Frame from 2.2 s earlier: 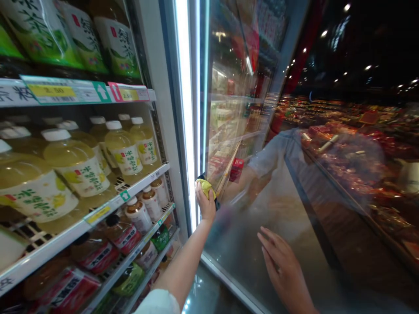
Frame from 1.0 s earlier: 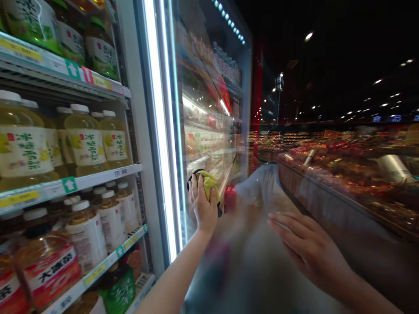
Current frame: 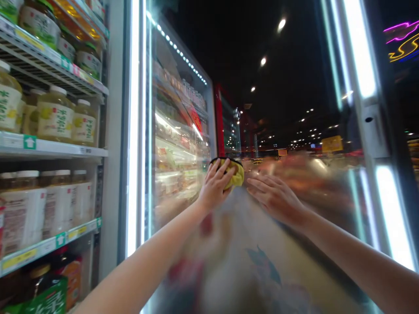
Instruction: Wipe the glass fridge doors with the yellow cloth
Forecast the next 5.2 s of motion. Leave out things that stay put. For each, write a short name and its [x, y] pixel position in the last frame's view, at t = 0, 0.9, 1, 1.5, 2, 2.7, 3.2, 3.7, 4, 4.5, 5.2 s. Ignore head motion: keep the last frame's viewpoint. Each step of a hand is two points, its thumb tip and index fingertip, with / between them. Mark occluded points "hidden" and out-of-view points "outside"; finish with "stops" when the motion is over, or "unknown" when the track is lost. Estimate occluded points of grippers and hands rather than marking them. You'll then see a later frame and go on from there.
yellow cloth with black trim: [230, 173] [255, 155] [266, 172] [292, 170] [312, 168] [341, 146] [356, 211] [353, 177] [340, 166] [314, 171] [311, 198]
left hand: [230, 184]/[234, 168] [258, 167]/[259, 150] [264, 185]/[272, 170] [291, 184]/[301, 168] [314, 182]/[324, 167] [342, 160]/[348, 143] [350, 227]/[374, 218] [360, 201]/[371, 184] [346, 183]/[358, 164] [324, 188]/[331, 172] [309, 216]/[322, 200]
right hand: [256, 193]/[247, 190] [293, 185]/[278, 179] [298, 187]/[285, 182] [324, 185]/[310, 179] [357, 185]/[338, 180] [401, 192]/[378, 188] [413, 199]/[386, 195] outside/[398, 181] [414, 194]/[374, 182] [408, 198]/[372, 188] [343, 203]/[322, 188]

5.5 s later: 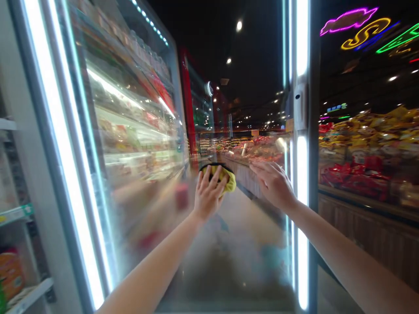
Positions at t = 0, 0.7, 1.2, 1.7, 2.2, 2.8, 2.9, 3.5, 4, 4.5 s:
yellow cloth with black trim: [221, 178] [194, 173] [171, 174] [142, 181] [121, 190] [106, 202] [111, 185] [100, 174] [108, 223] [72, 157]
left hand: [224, 189]/[230, 173] [196, 185]/[199, 170] [175, 185]/[174, 170] [148, 190]/[145, 175] [130, 194]/[125, 180] [114, 203]/[107, 190] [116, 192]/[110, 179] [109, 180]/[102, 167] [108, 228]/[107, 216] [79, 168]/[81, 153]
right hand: [259, 174]/[247, 167] [225, 181]/[217, 176] [209, 189]/[202, 185] [190, 195]/[183, 191] [172, 201]/[165, 197] [138, 202]/[130, 199] [128, 199]/[120, 194] [123, 203]/[117, 199] [136, 220]/[128, 218] [110, 198]/[104, 194]

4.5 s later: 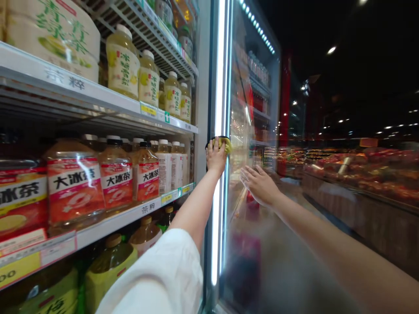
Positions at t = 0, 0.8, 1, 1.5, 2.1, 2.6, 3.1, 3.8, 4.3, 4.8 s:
yellow cloth with black trim: [221, 145] [221, 194] [219, 209] [236, 185] [260, 212] [273, 219] [291, 227] [294, 220] [325, 231] [381, 247]
left hand: [224, 154]/[225, 143] [221, 202]/[224, 190] [219, 219]/[224, 207] [241, 195]/[237, 182] [266, 222]/[265, 208] [276, 232]/[281, 218] [299, 243]/[305, 229] [302, 233]/[300, 214] [331, 246]/[336, 225] [389, 265]/[406, 245]
right hand: [247, 184]/[240, 179] [257, 203]/[251, 197] [266, 213]/[257, 206] [280, 221]/[271, 215] [306, 237]/[293, 228] [327, 241]/[311, 232] [363, 267]/[343, 255] outside/[399, 267] outside outside

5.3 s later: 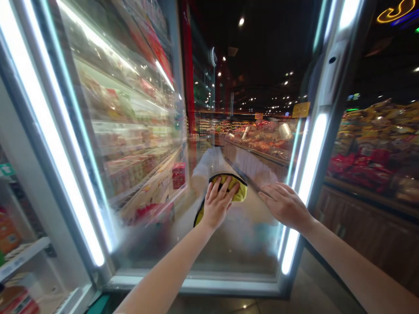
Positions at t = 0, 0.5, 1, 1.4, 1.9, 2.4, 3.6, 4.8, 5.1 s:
yellow cloth with black trim: [228, 189] [245, 185] [264, 202] [275, 192] [279, 197] [284, 179] [314, 138] [277, 213] [275, 232]
left hand: [231, 199]/[239, 184] [240, 201]/[240, 179] [220, 205]/[228, 188] [237, 204]/[247, 187] [249, 208]/[262, 193] [257, 208]/[270, 192] [274, 206]/[289, 190] [249, 228]/[260, 212] [243, 230]/[254, 214]
right hand: [266, 197]/[258, 195] [251, 193]/[248, 174] [253, 202]/[252, 189] [264, 192]/[265, 178] [273, 196]/[271, 181] [277, 176]/[274, 162] [313, 126]/[320, 107] [274, 217]/[272, 204] [272, 226]/[274, 212]

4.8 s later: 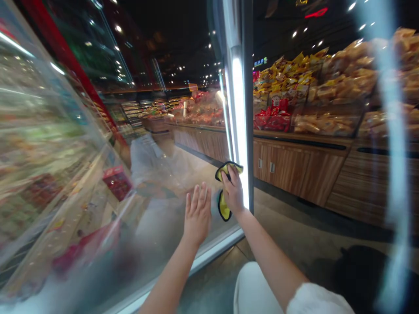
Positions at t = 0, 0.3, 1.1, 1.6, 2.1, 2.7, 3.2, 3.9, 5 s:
yellow cloth with black trim: [227, 181] [230, 198] [224, 199] [219, 196] [198, 208] [173, 215] [160, 228] [100, 261] [60, 302]
left hand: [207, 209]/[211, 189] [201, 213]/[205, 194] [193, 219]/[197, 200] [179, 233]/[181, 215] [158, 249]/[157, 235] [131, 265]/[131, 251] [95, 290]/[95, 275] outside/[38, 312] outside
right hand: [225, 186]/[220, 175] [226, 194]/[224, 182] [221, 195]/[221, 183] [214, 194]/[211, 182] [189, 206]/[188, 197] [164, 217]/[161, 206] [153, 231]/[145, 221] [89, 272]/[67, 269] outside

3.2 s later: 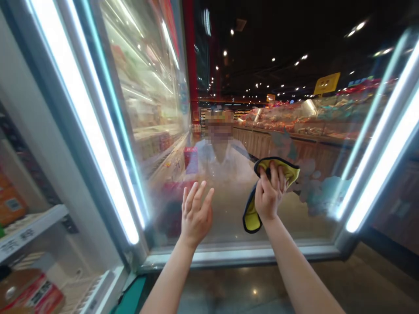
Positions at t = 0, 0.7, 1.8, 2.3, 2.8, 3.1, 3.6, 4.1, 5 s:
yellow cloth with black trim: [272, 181] [216, 182] [184, 197] [169, 204] [154, 187] [161, 216] [153, 202] [111, 154] [156, 213]
left hand: [206, 204]/[214, 190] [177, 209]/[179, 192] [150, 217]/[153, 201] [127, 227]/[132, 210] [121, 235]/[127, 215] [117, 243]/[124, 223] [103, 244]/[113, 221] [95, 239]/[102, 217] [96, 245]/[103, 223]
right hand: [261, 181]/[257, 168] [205, 187]/[198, 173] [172, 211]/[158, 206] [157, 219]/[146, 213] [136, 205]/[120, 195] [146, 235]/[133, 229] [139, 218]/[126, 213] [98, 171]/[71, 164] [147, 227]/[139, 223]

